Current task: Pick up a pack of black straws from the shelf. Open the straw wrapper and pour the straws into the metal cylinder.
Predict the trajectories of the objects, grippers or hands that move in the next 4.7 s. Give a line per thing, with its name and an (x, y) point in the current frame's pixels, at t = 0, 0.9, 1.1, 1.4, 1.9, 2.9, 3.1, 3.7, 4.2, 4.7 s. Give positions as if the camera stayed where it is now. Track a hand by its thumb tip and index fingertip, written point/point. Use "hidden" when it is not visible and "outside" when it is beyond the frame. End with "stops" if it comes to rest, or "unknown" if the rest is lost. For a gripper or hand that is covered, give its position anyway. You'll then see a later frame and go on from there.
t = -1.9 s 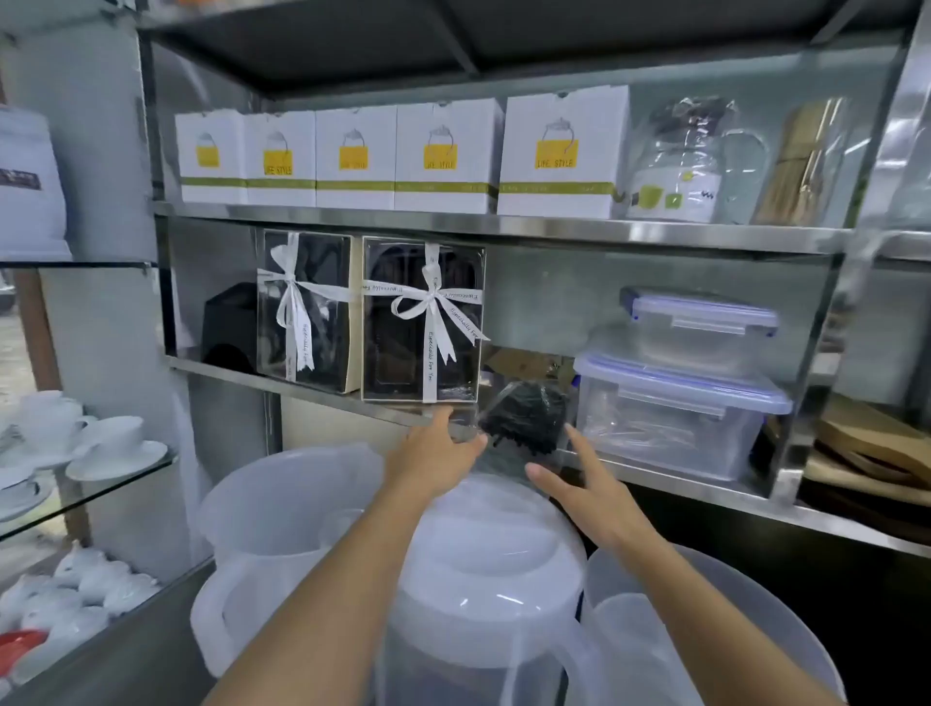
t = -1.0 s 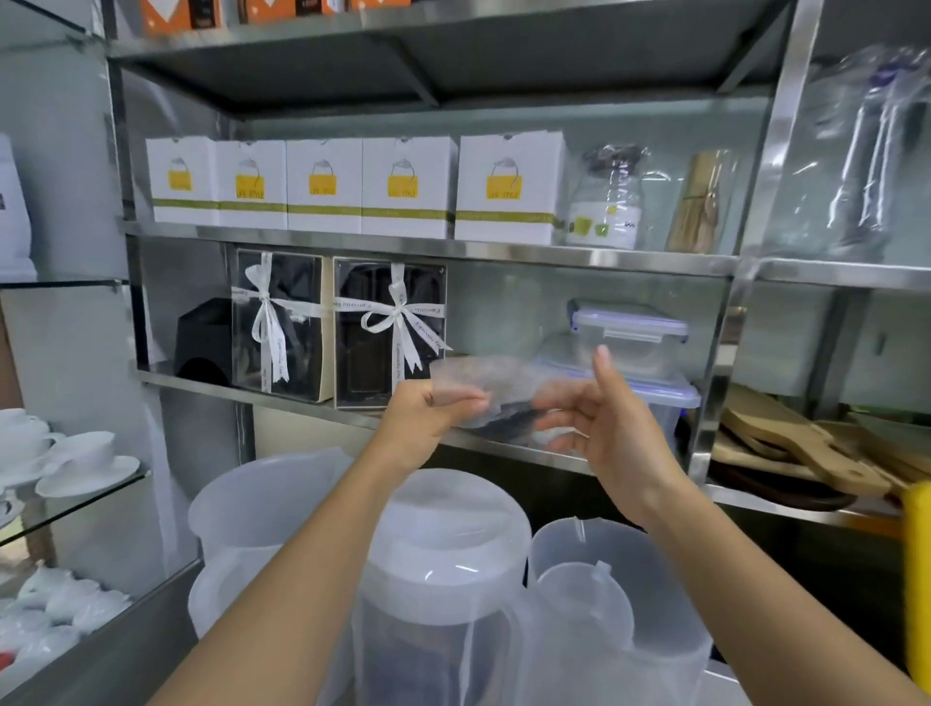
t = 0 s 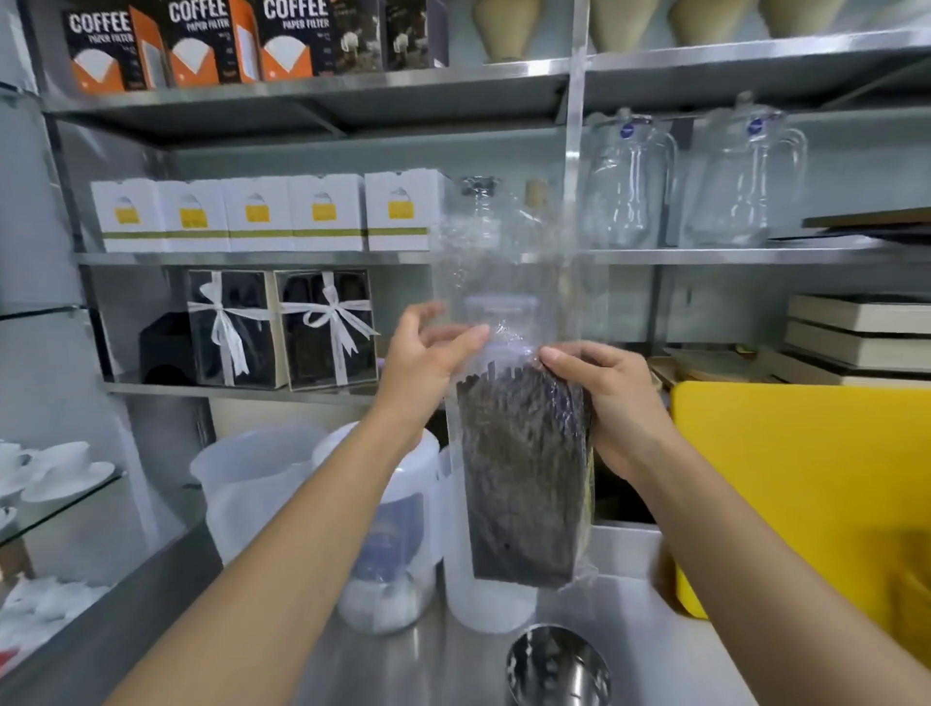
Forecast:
clear plastic straw wrapper: (521, 393) (697, 625) (680, 598) (662, 583) (638, 627) (660, 556) (623, 546) (638, 540) (668, 517) (653, 495)
large bundle of black straws: (524, 477) outside outside outside outside (696, 696) outside (693, 649) (726, 653) (686, 637)
left hand: (485, 328)/(456, 309) (695, 587)/(713, 553) (587, 538)/(626, 529) (642, 537)/(578, 504) (617, 530)/(631, 580) (665, 533)/(721, 376) (658, 512)/(680, 510) (606, 415)/(620, 422) (559, 425)/(433, 346) (509, 425)/(505, 421)
right hand: (537, 355)/(531, 362) (723, 524)/(680, 552) (758, 522)/(722, 557) (803, 502)/(769, 535) (738, 526)/(747, 514) (745, 595)/(725, 574) (730, 602)/(707, 578) (849, 703)/(805, 549) (837, 562)/(848, 590) (854, 545)/(848, 559)

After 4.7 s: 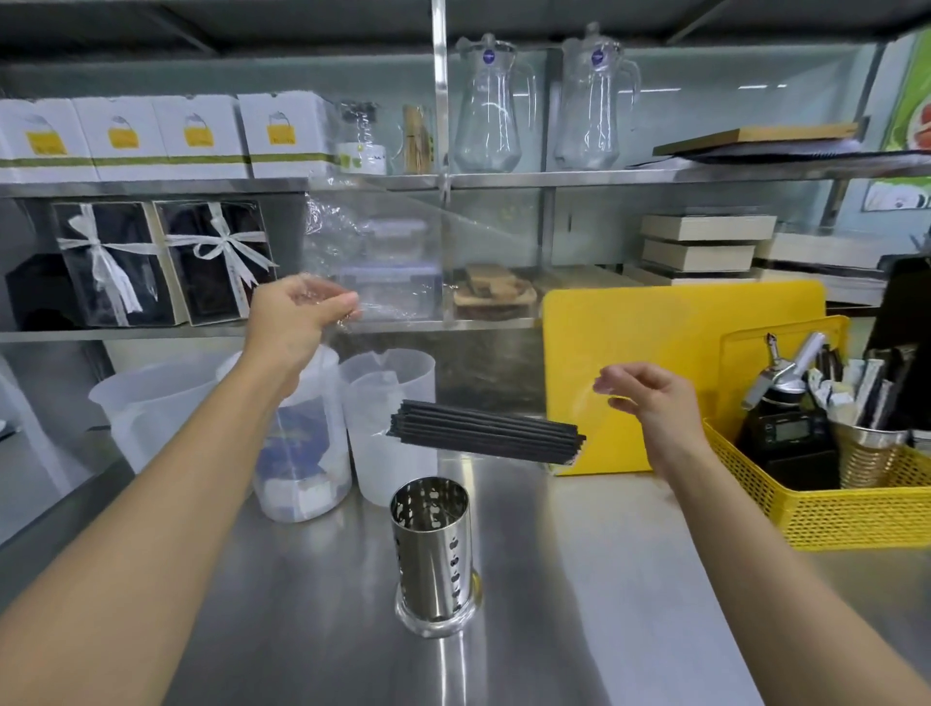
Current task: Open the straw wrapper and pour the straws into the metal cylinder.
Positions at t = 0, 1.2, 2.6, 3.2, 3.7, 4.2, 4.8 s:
clear plastic straw wrapper: (465, 342) (515, 404) (581, 405) (565, 399) (480, 375) (436, 381) (392, 376)
large bundle of black straws: (487, 434) (575, 468) (574, 486) (577, 471) (507, 449) (473, 432) (436, 456)
left hand: (359, 302)/(352, 296) (411, 412)/(407, 405) (590, 322)/(578, 329) (555, 314)/(551, 324) (432, 320)/(435, 328) (354, 350)/(360, 353) (313, 367)/(318, 370)
right hand: (603, 366)/(598, 375) (651, 364)/(645, 371) (675, 421)/(673, 421) (653, 399)/(649, 400) (558, 334)/(558, 336) (509, 303)/(508, 311) (492, 314)/(487, 319)

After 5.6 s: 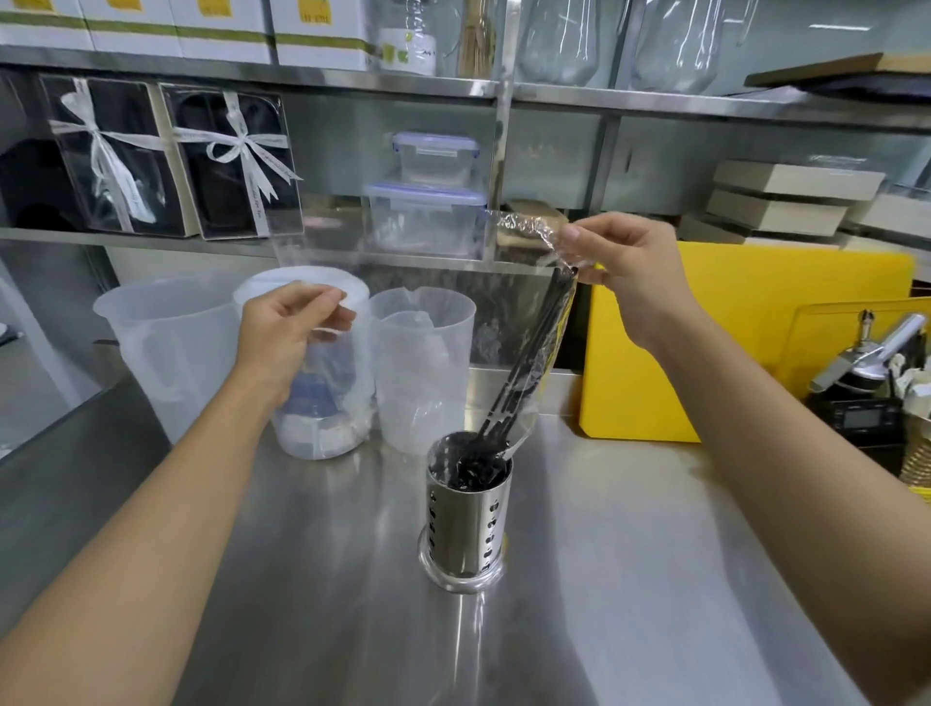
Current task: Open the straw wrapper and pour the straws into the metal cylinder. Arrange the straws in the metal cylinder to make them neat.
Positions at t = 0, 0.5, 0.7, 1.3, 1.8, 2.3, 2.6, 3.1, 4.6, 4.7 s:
clear plastic straw wrapper: (444, 313) (452, 299) (447, 298) (438, 309) (453, 297) (467, 294) (473, 292) (469, 277) (703, 601) (698, 632)
left hand: (336, 294)/(343, 295) (354, 310)/(356, 312) (346, 303)/(353, 308) (353, 300)/(353, 295) (360, 289)/(362, 286) (380, 299)/(382, 296) (381, 296)/(383, 293) (374, 275)/(367, 267) (620, 515)/(622, 526) (620, 541)/(614, 543)
right hand: (560, 230)/(558, 237) (585, 229)/(581, 242) (577, 238)/(574, 250) (540, 316)/(544, 314) (565, 308)/(568, 314) (567, 325)/(573, 326) (573, 327)/(579, 330) (577, 305)/(585, 307) (802, 493)/(799, 502) (788, 524)/(783, 531)

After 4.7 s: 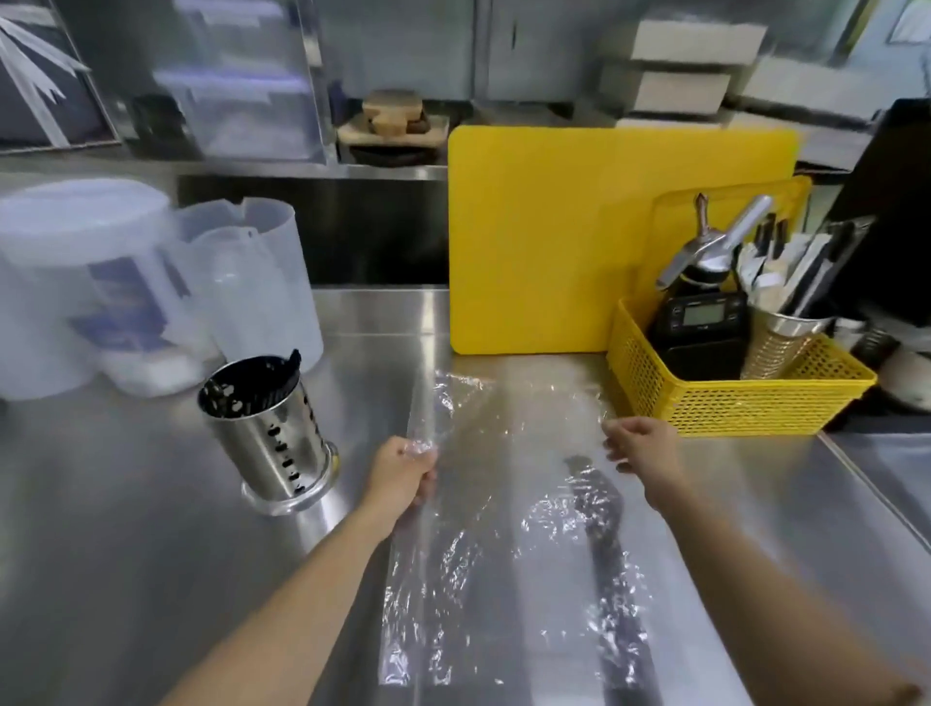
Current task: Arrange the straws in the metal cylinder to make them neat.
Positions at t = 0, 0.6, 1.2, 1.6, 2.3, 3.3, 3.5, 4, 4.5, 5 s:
clear plastic straw wrapper: (516, 531) (515, 551) (517, 489) stops
left hand: (433, 455)/(425, 457) (423, 445)/(414, 456) (258, 369)/(273, 376) (252, 425)/(222, 354) (279, 366)/(279, 319) (254, 343)/(260, 303) (251, 350)/(253, 320) (267, 348)/(273, 342) (274, 344)/(282, 344) (263, 330)/(268, 324)
right hand: (605, 425)/(603, 433) (587, 438)/(599, 450) (363, 384)/(370, 375) (269, 419)/(307, 367) (278, 373)/(280, 356) (252, 317)/(256, 325) (260, 319)/(261, 324) (259, 323)/(256, 327) (250, 321)/(253, 324) (252, 316)/(252, 308)

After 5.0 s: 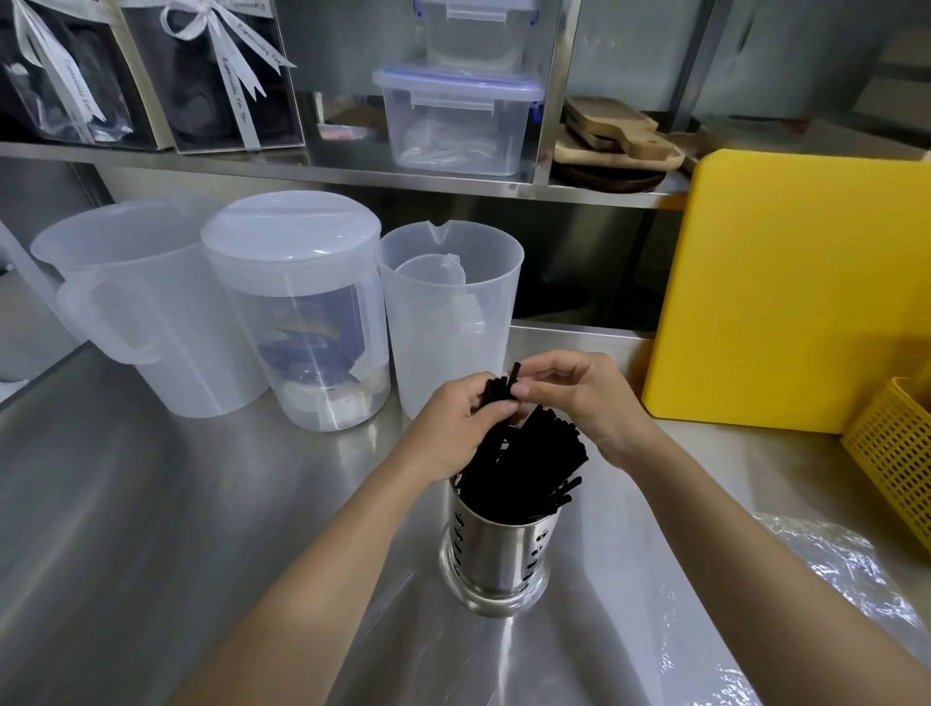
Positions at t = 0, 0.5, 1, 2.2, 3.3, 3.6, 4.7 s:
small bunch of black straws: (495, 408) (442, 337) (509, 369) hidden hidden hidden hidden
small bunch of black straws: hidden hidden hidden hidden (509, 415) (505, 417) (493, 314)
left hand: (513, 402)/(526, 398) (381, 274)/(396, 268) (466, 339)/(473, 330) (472, 376)/(476, 371) (530, 423)/(531, 389) (525, 422)/(530, 386) (432, 263)/(439, 266)
right hand: (513, 388)/(506, 375) (587, 312)/(559, 323) (622, 309)/(580, 333) (532, 350)/(534, 372) (532, 409)/(521, 396) (519, 404)/(511, 397) (552, 411)/(543, 355)

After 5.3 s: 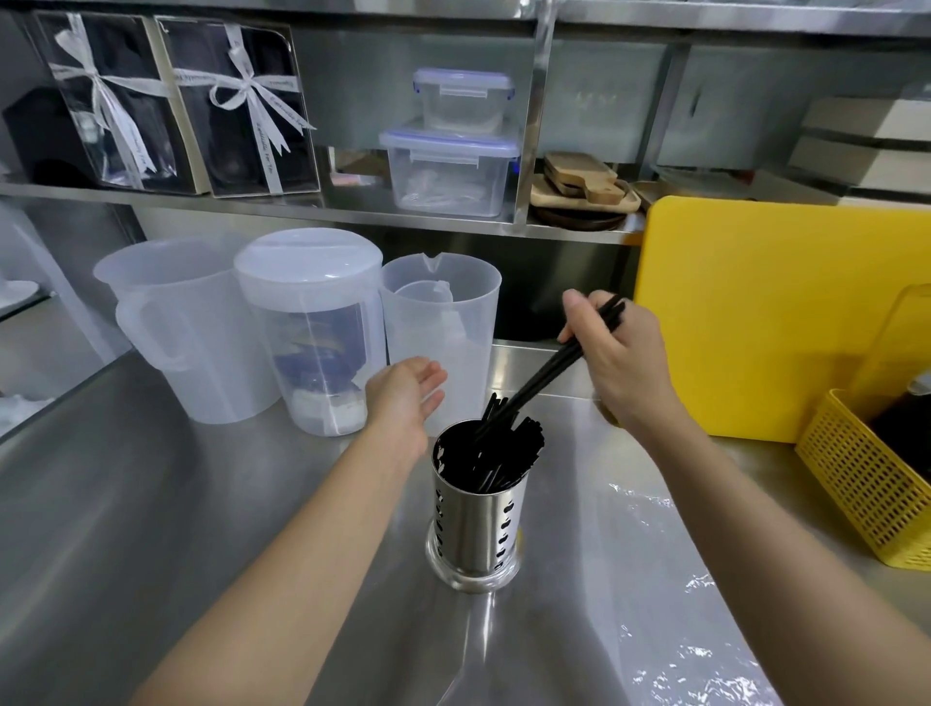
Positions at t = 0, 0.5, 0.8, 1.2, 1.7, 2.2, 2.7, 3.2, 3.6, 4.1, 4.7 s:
single black straw: hidden hidden hidden hidden hidden hidden (514, 404) (526, 364) (479, 348) (541, 360) hidden
left hand: (422, 369)/(429, 361) (458, 377)/(462, 373) (481, 381)/(487, 377) (513, 409)/(521, 402) (525, 439)/(527, 405) (537, 419)/(533, 414) (528, 418)/(516, 391) (539, 380)/(541, 372) (476, 324)/(478, 323) (461, 348)/(454, 362) (660, 454)/(634, 440)
right hand: (566, 294)/(560, 340) (522, 349)/(525, 370) (546, 393)/(547, 400) (539, 450)/(527, 432) (530, 432)/(528, 422) (522, 414)/(522, 382) (515, 406)/(511, 393) (533, 310)/(541, 307) (525, 394)/(498, 346) (534, 338)/(539, 359) (641, 437)/(649, 436)

